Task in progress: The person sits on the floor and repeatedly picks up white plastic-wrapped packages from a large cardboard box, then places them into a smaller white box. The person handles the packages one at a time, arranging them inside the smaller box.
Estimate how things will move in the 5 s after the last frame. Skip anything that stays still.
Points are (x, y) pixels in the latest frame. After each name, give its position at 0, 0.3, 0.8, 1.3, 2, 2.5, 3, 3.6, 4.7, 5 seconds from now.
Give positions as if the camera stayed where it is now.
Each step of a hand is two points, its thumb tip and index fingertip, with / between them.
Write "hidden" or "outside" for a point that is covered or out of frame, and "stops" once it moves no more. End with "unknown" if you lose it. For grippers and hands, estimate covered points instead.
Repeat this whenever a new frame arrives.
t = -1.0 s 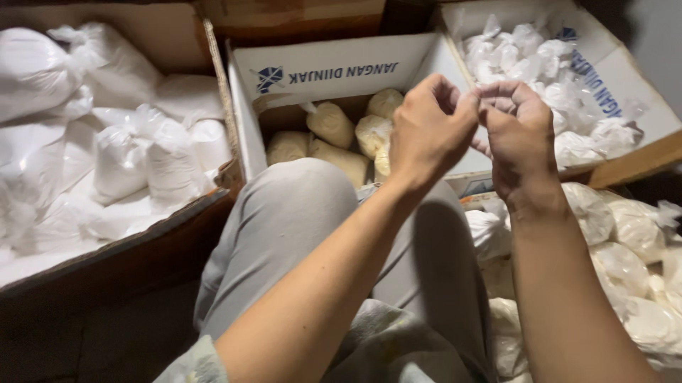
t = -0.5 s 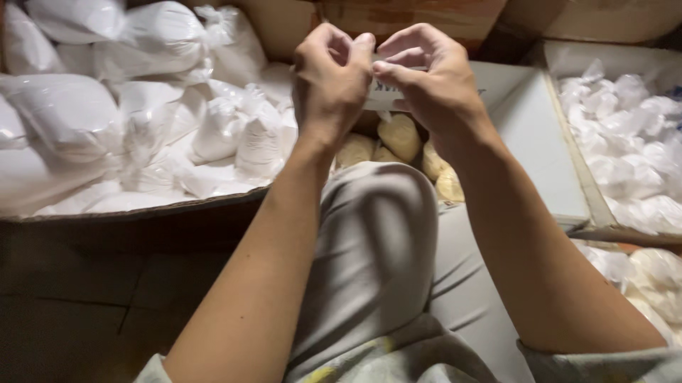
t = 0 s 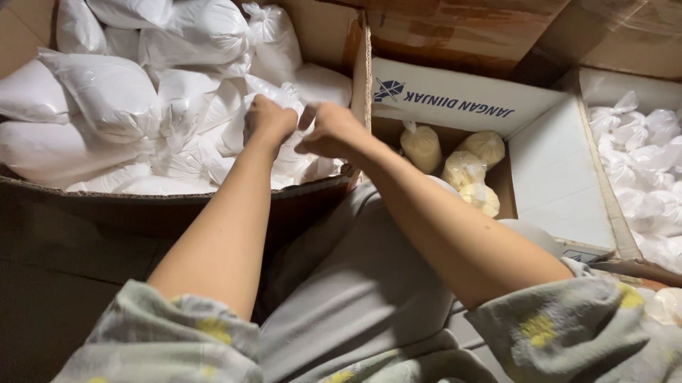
knotted plastic bag of white powder: (283, 151) (283, 151) (283, 127) (288, 114) (306, 36) (561, 56) (630, 172) (601, 182) outside outside
loosely filled bag of white powder: hidden hidden hidden (302, 159) (392, 98) (599, 148) outside (668, 320) (668, 320) hidden
left hand: (289, 114)/(268, 104) (294, 125)/(270, 104) (300, 125)/(279, 107) (286, 96)/(276, 94) (247, 16)/(277, 22) (531, 7)/(560, 16) (644, 132)/(646, 147) (605, 143)/(607, 157) (622, 168)/(601, 177) (587, 182)/(565, 195)
right hand: (299, 150)/(306, 127) (305, 177)/(306, 148) (305, 175)/(310, 159) (313, 143)/(308, 139) (430, 72)/(426, 70) (633, 135)/(642, 130) outside outside outside outside

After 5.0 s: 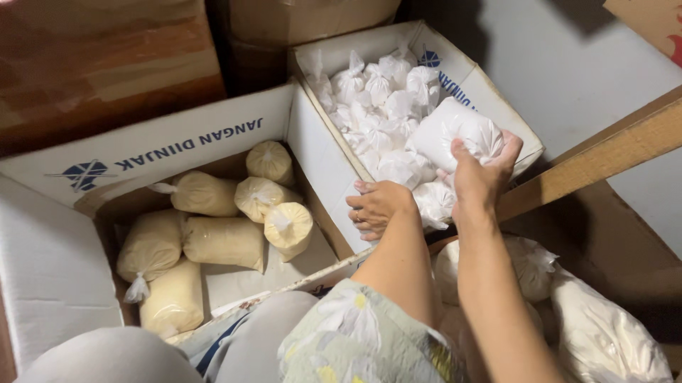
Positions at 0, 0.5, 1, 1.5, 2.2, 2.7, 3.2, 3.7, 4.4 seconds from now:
knotted plastic bag of white powder: (456, 135) (508, 98) hidden hidden hidden hidden hidden hidden hidden
left hand: (357, 180)/(351, 197) (351, 170)/(343, 190) (350, 167)/(340, 187) unknown
right hand: (455, 143)/(493, 128) (503, 110)/(531, 79) (498, 132)/(510, 123) (489, 136)/(499, 125) (489, 123)/(493, 103) (437, 237)/(432, 197) (453, 296)/(428, 252) (443, 293)/(425, 258) (468, 279)/(429, 247)

